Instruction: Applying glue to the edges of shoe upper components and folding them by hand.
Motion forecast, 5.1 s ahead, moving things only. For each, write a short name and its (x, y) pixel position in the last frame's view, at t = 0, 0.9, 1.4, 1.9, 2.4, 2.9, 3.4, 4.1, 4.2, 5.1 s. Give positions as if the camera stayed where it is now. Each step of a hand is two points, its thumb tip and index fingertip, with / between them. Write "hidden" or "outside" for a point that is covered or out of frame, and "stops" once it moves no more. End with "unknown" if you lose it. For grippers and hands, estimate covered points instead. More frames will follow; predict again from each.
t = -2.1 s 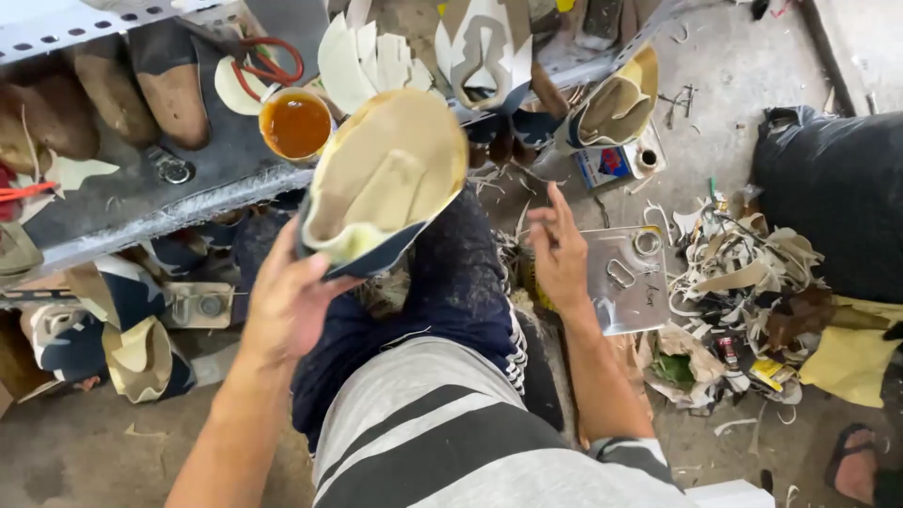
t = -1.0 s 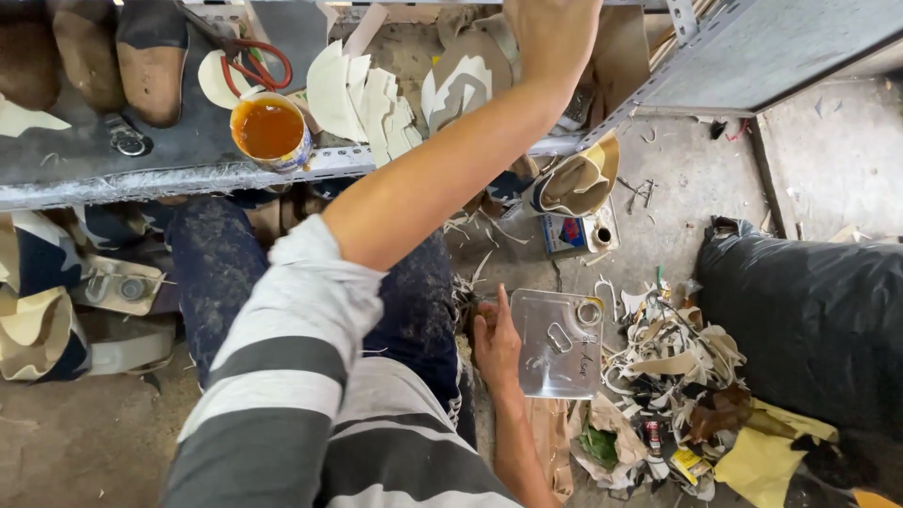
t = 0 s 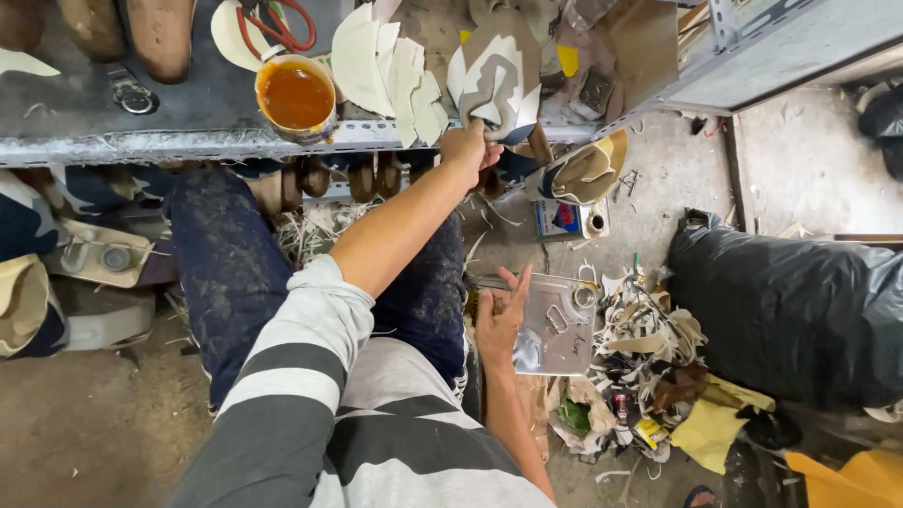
navy and white shoe upper with beige lining: (495, 82) (322, 367) (322, 363) (322, 346) (286, 361) (193, 350) (108, 283) (127, 255) (139, 245) (135, 247)
left hand: (479, 121)/(483, 136) (339, 303)/(342, 277) (331, 310)/(355, 292) (250, 332)/(265, 348) (329, 356)/(320, 350) (224, 333)/(216, 318) (168, 303)/(162, 292) (166, 294)/(173, 280) (167, 289)/(172, 269) (159, 284)/(170, 273)
right hand: (487, 292)/(531, 268) (382, 281)/(397, 227) (380, 273)/(405, 226) (389, 272)/(415, 227) (311, 312)/(321, 261) (270, 259)/(268, 210) (274, 164)/(281, 105) (241, 167)/(243, 147) (202, 211)/(192, 185) (236, 238)/(194, 232)

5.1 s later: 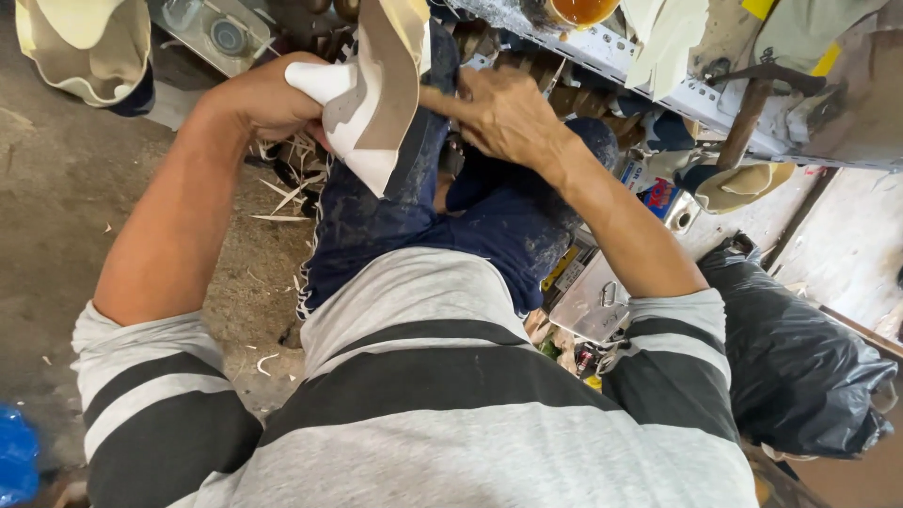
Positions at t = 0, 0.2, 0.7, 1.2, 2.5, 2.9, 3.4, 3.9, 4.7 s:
navy and white shoe upper with beige lining: (384, 92) (380, 103) (367, 106) (386, 152) (384, 131) (364, 136) (373, 184) (383, 164) (365, 160)
left hand: (347, 124)/(362, 116) (346, 127)/(354, 120) (345, 142)/(356, 122) (351, 145)/(349, 145) (356, 129)/(374, 111) (367, 133)/(363, 122) (349, 147)/(350, 132) (353, 138)/(349, 115) (353, 120)/(355, 105)
right hand: (446, 111)/(420, 88) (463, 93)/(426, 86) (437, 160)/(393, 137) (543, 50)/outside (475, 96)/(427, 81) (446, 151)/(395, 122) (481, 156)/(460, 136) unknown

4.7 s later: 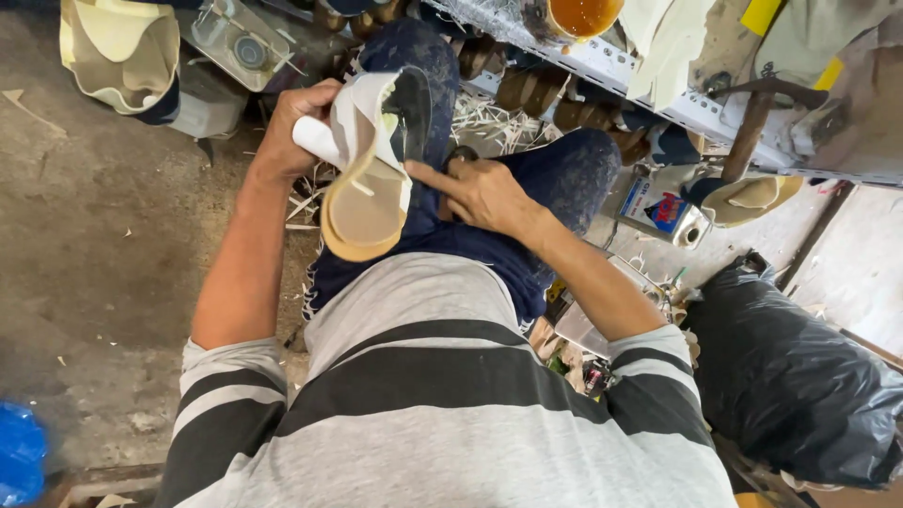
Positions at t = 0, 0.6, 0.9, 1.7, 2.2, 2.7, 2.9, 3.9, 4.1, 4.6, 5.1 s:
navy and white shoe upper with beige lining: (371, 161) (386, 147) (359, 92) (377, 97) (381, 98) (371, 114) (371, 126) (378, 153) (375, 145) (357, 131) (374, 190)
left hand: (361, 123)/(362, 108) (369, 125)/(370, 118) (354, 128)/(356, 116) (350, 129)/(363, 113) (350, 133)/(367, 115) (356, 134)/(365, 121) (357, 146)/(362, 132) (365, 149)/(360, 127) (361, 142)/(360, 109) (361, 121)/(361, 115) (355, 142)/(356, 133)
right hand: (448, 179)/(417, 160) (447, 190)/(407, 159) (506, 157)/(499, 126) (537, 116)/(538, 78) (455, 125)/(424, 96) (453, 151)/(428, 117) (443, 198)/(419, 178) (557, 30)/outside (582, 89)/(597, 51) (454, 121)/(424, 104) (441, 210)/(420, 190)

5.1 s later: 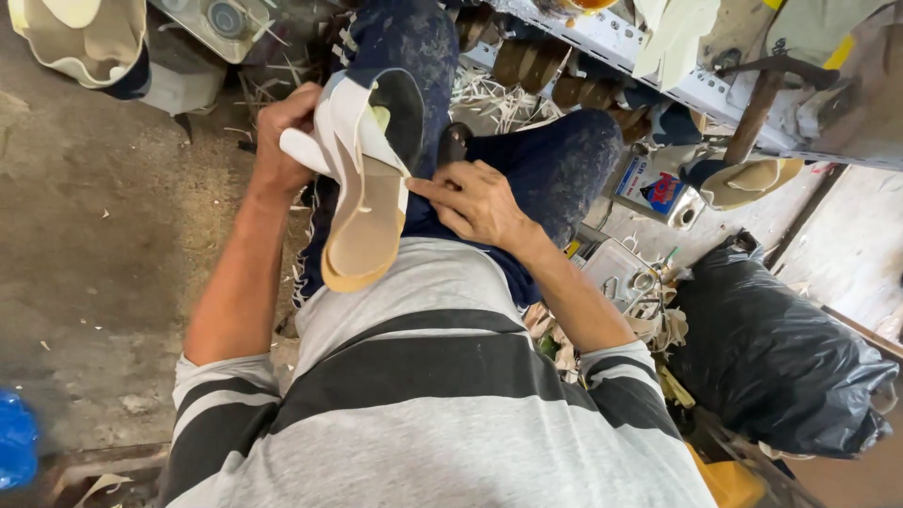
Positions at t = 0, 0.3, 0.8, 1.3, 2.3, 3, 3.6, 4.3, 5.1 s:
navy and white shoe upper with beige lining: (365, 172) (396, 147) (385, 162) (386, 158) (373, 152) (371, 152) (373, 148) (370, 146) (383, 149)
left hand: (344, 119)/(345, 110) (336, 124)/(325, 122) (363, 154)/(353, 136) (360, 150)/(355, 126) (346, 154)/(347, 133) (342, 153)/(341, 139) (334, 152)/(338, 136) (337, 156)/(338, 138) (292, 106)/(308, 125)
right hand: (438, 194)/(415, 173) (434, 156)/(485, 82) unknown

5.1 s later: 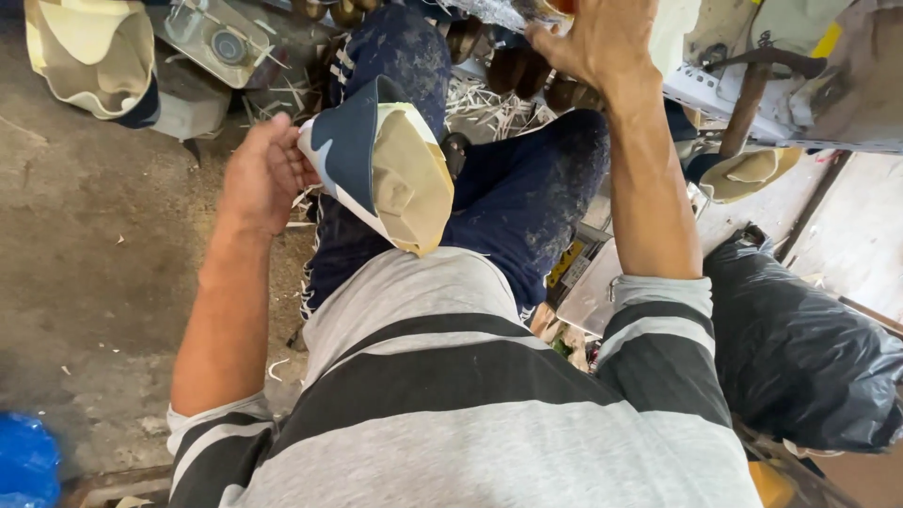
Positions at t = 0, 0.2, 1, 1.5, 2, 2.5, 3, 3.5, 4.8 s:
navy and white shoe upper with beige lining: (381, 164) (381, 171) (372, 179) (367, 184) (371, 180) (375, 179) (376, 178) stops
left hand: (293, 128)/(309, 145) (315, 123)/(330, 140) (327, 107)/(337, 117) (326, 107)/(338, 125) (323, 98)/(338, 120) (327, 98)/(341, 120) (325, 97)/(340, 116) (338, 95)/(355, 113) (343, 101)/(359, 119)

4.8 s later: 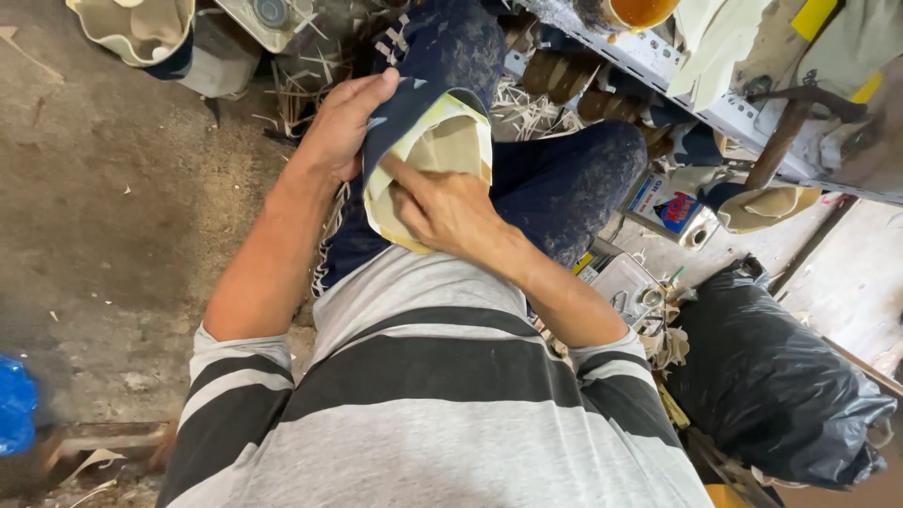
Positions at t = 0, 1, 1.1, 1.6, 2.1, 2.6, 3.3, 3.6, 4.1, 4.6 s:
navy and white shoe upper with beige lining: (423, 158) (422, 158) (419, 158) (487, 121) (484, 146) (479, 175) (468, 175) (464, 175) (465, 165) (473, 147)
left hand: (397, 76)/(409, 97) (389, 70)/(401, 88) (387, 68)/(398, 87) (414, 171)/(411, 113) (435, 225)/(454, 197) (441, 217)/(448, 222) (439, 222)/(446, 195) (436, 223)/(442, 188) (391, 181)/(443, 160) (418, 104)/(500, 107)
right hand: (404, 190)/(386, 156) (407, 221)/(380, 194) (425, 222)/(413, 197) (508, 147)/(578, 106) (452, 250)/(491, 190) (532, 155)/(594, 111) (498, 163)/(571, 103) (506, 176)/(569, 121) (503, 173)/(583, 120) (507, 160)/(583, 101)

